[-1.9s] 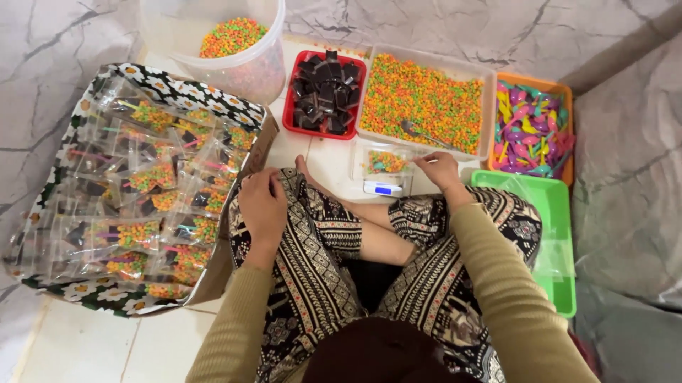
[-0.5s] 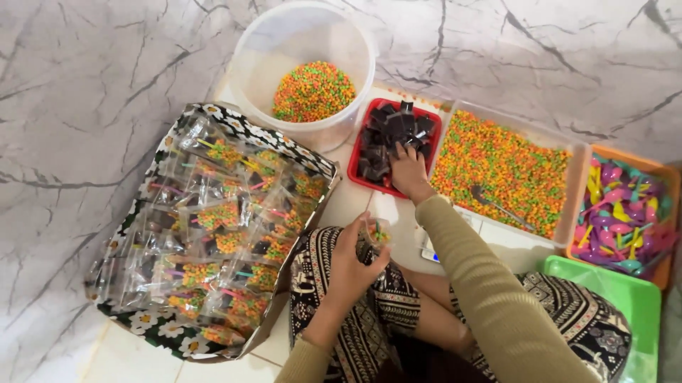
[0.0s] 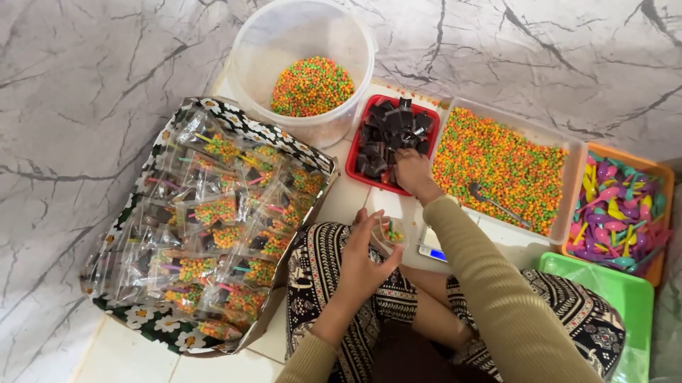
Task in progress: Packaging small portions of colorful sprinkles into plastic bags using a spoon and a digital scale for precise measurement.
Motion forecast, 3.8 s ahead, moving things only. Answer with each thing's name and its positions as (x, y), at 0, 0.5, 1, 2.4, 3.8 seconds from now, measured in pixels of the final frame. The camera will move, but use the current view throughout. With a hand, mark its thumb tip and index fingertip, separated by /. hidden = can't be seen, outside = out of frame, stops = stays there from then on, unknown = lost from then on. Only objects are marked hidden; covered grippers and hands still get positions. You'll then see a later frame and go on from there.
clear plastic sprinkle bag: (388, 233) (393, 236) (429, 285) outside outside
dark chocolate sachet: (396, 160) (422, 141) (434, 267) hidden hidden
left hand: (402, 247)/(382, 210) (407, 249)/(386, 211) (435, 277)/(428, 238) outside outside
right hand: (394, 166)/(394, 155) (413, 150)/(426, 131) (443, 265)/(439, 261) outside outside

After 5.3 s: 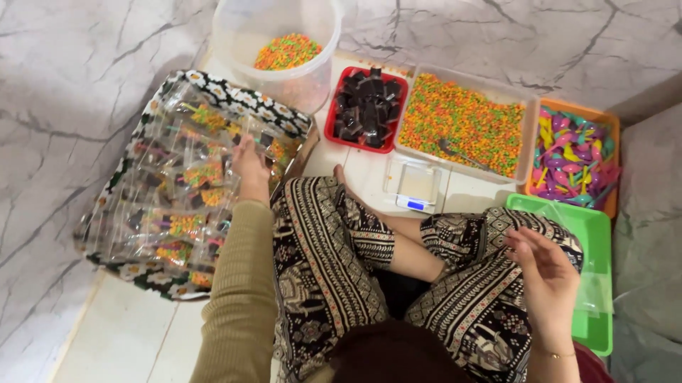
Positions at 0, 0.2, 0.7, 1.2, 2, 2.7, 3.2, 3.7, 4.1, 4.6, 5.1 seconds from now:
clear plastic sprinkle bag: (256, 147) (251, 138) (245, 129) hidden hidden hidden hidden hidden hidden hidden hidden
clear plastic sprinkle bag: hidden hidden hidden hidden (650, 221) (548, 186) (537, 180) (540, 191) (546, 158) (532, 154) (525, 156)
left hand: (248, 140)/(242, 137) (260, 146)/(255, 138) (318, 153)/(319, 143) (401, 214)/(406, 215) (584, 266)/(576, 250) (560, 228)/(568, 221) (529, 193)/(531, 197) (530, 219)/(578, 167) (545, 177)/(562, 142) (534, 170)/(547, 139) (528, 171)/(537, 137)
right hand: (520, 249)/(523, 232) (528, 247)/(526, 235) (515, 236)/(510, 226) (603, 285)/(607, 277) (662, 239)/(665, 241) (562, 225)/(568, 208) (536, 206)/(548, 213) (542, 204)/(553, 206) (594, 172)/(593, 171) (566, 176)/(570, 176) (617, 133)/(635, 126)

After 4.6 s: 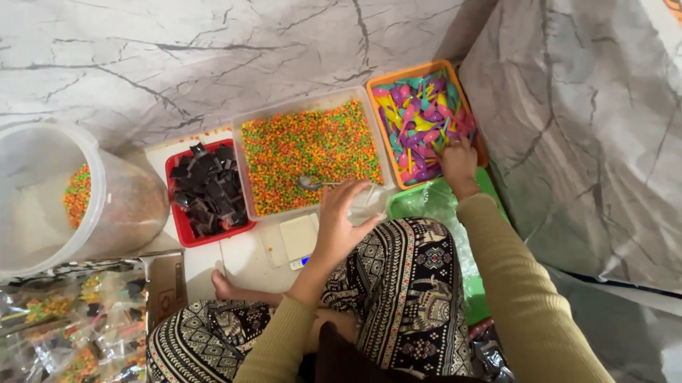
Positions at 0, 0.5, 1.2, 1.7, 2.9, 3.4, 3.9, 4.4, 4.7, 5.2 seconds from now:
clear plastic sprinkle bag: (369, 201) (364, 205) (287, 233) (244, 216) (249, 224) (252, 199) (256, 178) (274, 165) (271, 161) (244, 157)
small pink plastic spoon: hidden (412, 168) (292, 238) (248, 218) (253, 222) (254, 202) hidden hidden hidden hidden
metal spoon: (321, 183) (321, 183) (327, 193) (321, 181) (347, 151) (332, 160) (319, 162) (292, 149) (305, 139) (325, 184)
left hand: (380, 214)/(372, 183) (377, 216)/(363, 184) (307, 238)/(277, 214) (267, 222)/(233, 200) (270, 225)/(238, 205) (270, 205)/(242, 183) (266, 181)/(250, 163) (289, 180)/(266, 151) (288, 170)/(255, 141) (262, 157)/(231, 142)
right hand: (441, 154)/(445, 152) (427, 150)/(439, 136) (347, 191)/(342, 188) (341, 184)/(344, 184) (368, 159)/(359, 156) (342, 159)/(337, 160) (333, 157)/(330, 159) (303, 142)/(302, 146) (326, 143)/(321, 143) (330, 178)/(328, 181)

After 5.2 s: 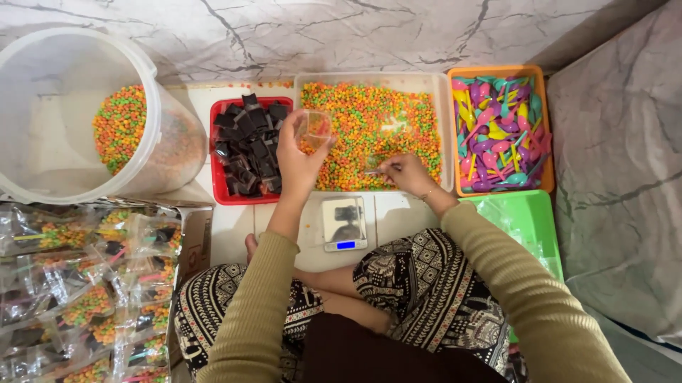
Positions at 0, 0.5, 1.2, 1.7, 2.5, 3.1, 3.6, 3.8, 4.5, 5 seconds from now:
clear plastic sprinkle bag: (314, 131) (322, 142) (318, 140) (313, 143) (327, 144) (316, 154) (338, 162) (344, 157) (347, 246) (339, 239)
metal spoon: (373, 171) (393, 130) (417, 150) (370, 166) (383, 127) (387, 170) (381, 134) (377, 139) (384, 172) (387, 188)
left hand: (334, 135)/(304, 111) (334, 147)/(316, 127) (332, 143)/(316, 126) (334, 148)/(304, 122) (350, 153)/(318, 123) (336, 155)/(306, 131) (357, 163)/(321, 134) (363, 163)/(330, 135) (362, 216)/(338, 190) (249, 281)/(201, 264)
right hand: (383, 168)/(380, 170) (427, 129)/(417, 126) (431, 143)/(432, 148) (398, 163)/(393, 161) (410, 130)/(406, 136) (410, 171)/(403, 169) (408, 133)/(404, 135) (407, 145)/(400, 148) (349, 234)/(349, 208) (367, 212)/(368, 215)

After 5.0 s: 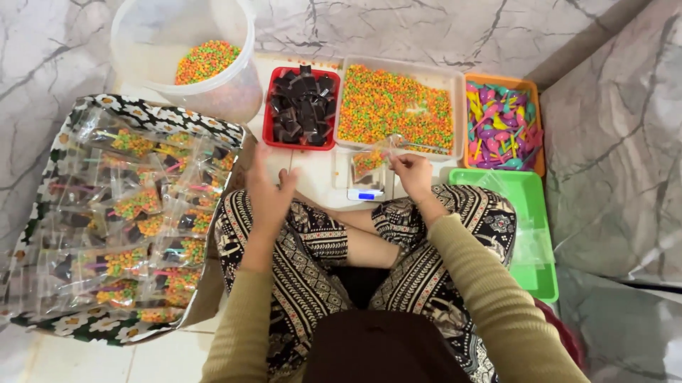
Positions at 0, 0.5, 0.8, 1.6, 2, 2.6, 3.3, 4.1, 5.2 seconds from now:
clear plastic sprinkle bag: (370, 162) (365, 173) (365, 173) (365, 173) (365, 173) (364, 165) (289, 133) (253, 143) (388, 262)
left hand: (296, 169)/(264, 141) (259, 199)/(246, 193) (257, 191)/(255, 193) (256, 192)/(256, 195) (257, 192)/(257, 194) (259, 192)/(256, 192) (327, 154)/(282, 115) (275, 158)/(246, 129) (388, 260)/(394, 222)
right hand: (391, 159)/(391, 162) (456, 174)/(456, 162) (493, 201)/(492, 196) (484, 194)/(483, 192) (484, 193)/(484, 191) (395, 161)/(402, 159) (302, 144)/(300, 137) (310, 119)/(311, 118) (384, 252)/(390, 250)

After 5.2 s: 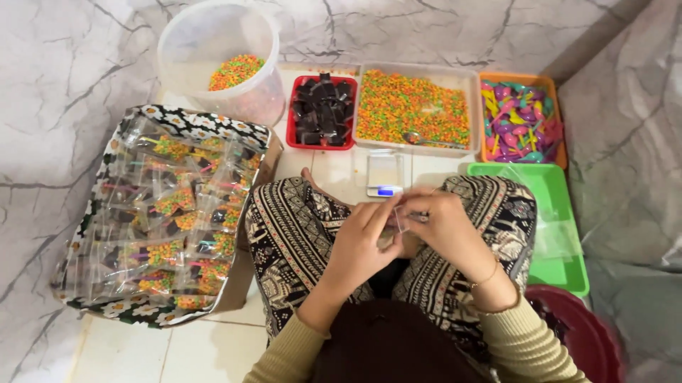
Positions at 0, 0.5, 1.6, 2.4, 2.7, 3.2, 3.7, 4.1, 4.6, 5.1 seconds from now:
clear plastic sprinkle bag: (395, 224) (408, 278) (412, 265) (421, 261) (336, 266) (132, 291) (135, 283) (123, 290) hidden hidden
dark chocolate sachet: hidden (412, 271) (414, 256) hidden hidden hidden hidden hidden hidden hidden
left hand: (398, 234)/(402, 193) (401, 259)/(397, 262) (410, 247)/(414, 239) (420, 247)/(423, 243) (337, 243)/(339, 235) (139, 290)/(137, 288) (171, 286)/(162, 282) (166, 301)/(142, 295) (296, 222)/(292, 209) (400, 186)/(402, 181)
right hand: (394, 223)/(399, 221) (424, 275)/(404, 270) (433, 252)/(429, 242) (434, 250)/(432, 241) (412, 254)/(411, 211) (425, 249)/(422, 222) (425, 249)/(420, 224) (440, 245)/(437, 220) (525, 239)/(531, 216) (558, 253)/(562, 251)

